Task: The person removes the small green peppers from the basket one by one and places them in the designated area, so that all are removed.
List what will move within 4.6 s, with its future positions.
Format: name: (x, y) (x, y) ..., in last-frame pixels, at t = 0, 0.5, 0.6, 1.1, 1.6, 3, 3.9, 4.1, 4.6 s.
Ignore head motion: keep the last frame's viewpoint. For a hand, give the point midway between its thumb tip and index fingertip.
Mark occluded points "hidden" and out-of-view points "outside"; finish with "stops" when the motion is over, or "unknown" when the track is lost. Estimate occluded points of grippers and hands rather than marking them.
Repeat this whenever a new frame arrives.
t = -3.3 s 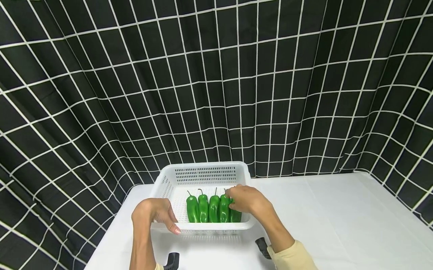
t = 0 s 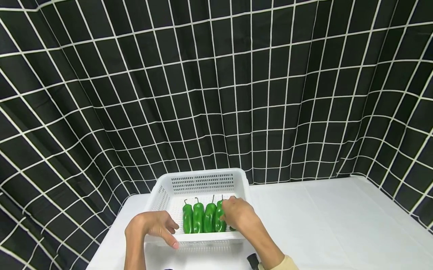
small green pepper: (232, 224) (230, 212) (229, 209) (227, 197) (237, 186) (266, 202) stops
right hand: (229, 217) (235, 214) (235, 213) (237, 205) (250, 189) (276, 208) (277, 203) (272, 194) (244, 187)

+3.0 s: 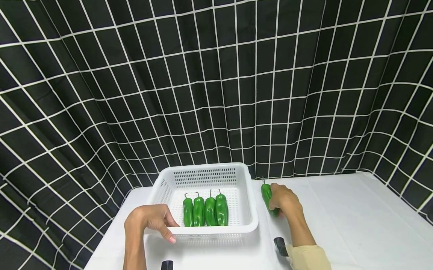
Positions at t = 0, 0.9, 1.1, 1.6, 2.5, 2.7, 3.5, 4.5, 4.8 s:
small green pepper: (222, 209) (222, 209) (222, 209) (222, 209) (221, 211) (220, 210) (221, 209) (226, 204) (225, 199)
right hand: (279, 204) (279, 199) (275, 189) (246, 182) (223, 209) (223, 212) (222, 220) (229, 219) (228, 215)

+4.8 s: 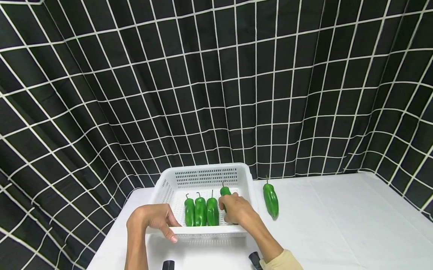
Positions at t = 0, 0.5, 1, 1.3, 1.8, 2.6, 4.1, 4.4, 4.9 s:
small green pepper: (227, 199) (226, 198) (232, 191) (244, 185) (270, 176) (286, 199) hidden (284, 201) (284, 201)
right hand: (229, 215) (225, 210) (230, 199) (242, 190) (268, 181) (288, 195) unknown

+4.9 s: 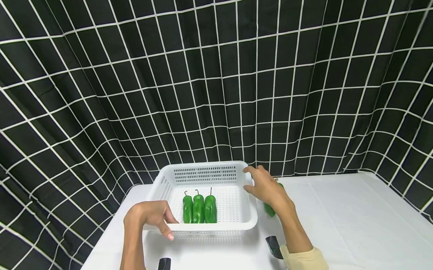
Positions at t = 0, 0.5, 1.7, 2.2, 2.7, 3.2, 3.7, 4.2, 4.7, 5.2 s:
small green pepper: (210, 209) (210, 209) (218, 207) (222, 205) (223, 200) (240, 186) (267, 177) (293, 182) (296, 196) (293, 198)
right hand: (250, 181) (221, 201) (223, 220) (222, 211) (224, 205) (241, 190) (265, 173) (294, 172) (301, 186) (299, 189)

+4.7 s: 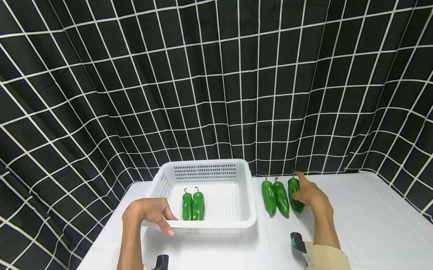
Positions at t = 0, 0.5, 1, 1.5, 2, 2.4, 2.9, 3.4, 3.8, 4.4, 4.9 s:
small green pepper: (198, 206) (198, 206) (198, 206) (198, 206) (198, 206) (198, 206) (198, 206) (198, 205) (205, 201) (217, 197) (220, 192)
right hand: (302, 185) (299, 188) (298, 188) (298, 188) (296, 182) (270, 177) (230, 182) (196, 206) (196, 215) (202, 212) (214, 201)

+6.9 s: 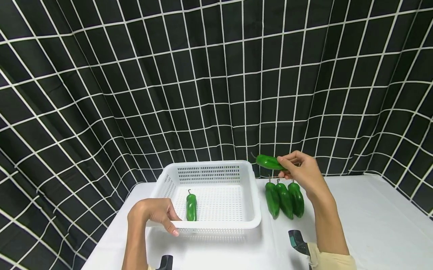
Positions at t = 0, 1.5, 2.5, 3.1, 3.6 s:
small green pepper: (271, 163) (311, 199) stops
right hand: (285, 161) (321, 206) (316, 206) stops

